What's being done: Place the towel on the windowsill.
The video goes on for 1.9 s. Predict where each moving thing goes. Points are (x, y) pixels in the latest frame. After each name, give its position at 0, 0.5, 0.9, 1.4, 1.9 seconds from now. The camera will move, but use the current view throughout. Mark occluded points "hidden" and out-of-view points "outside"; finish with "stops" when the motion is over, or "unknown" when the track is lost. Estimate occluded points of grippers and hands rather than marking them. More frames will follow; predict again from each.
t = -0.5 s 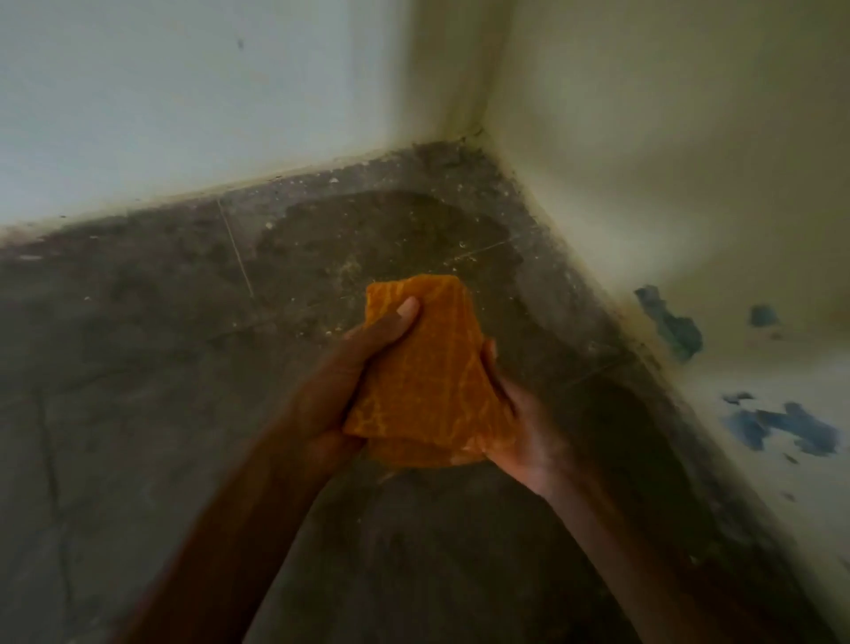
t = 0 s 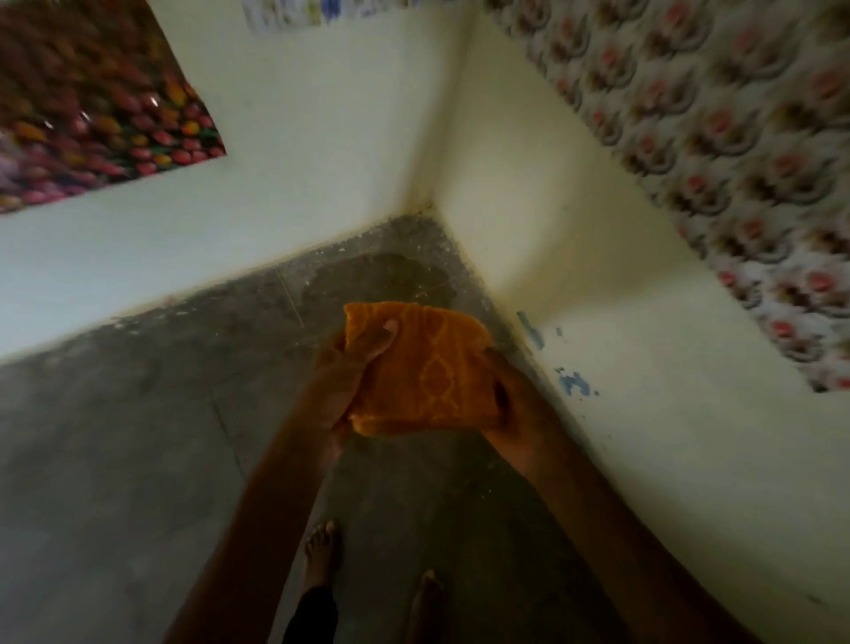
folded orange towel: (421, 369) hidden hidden hidden outside

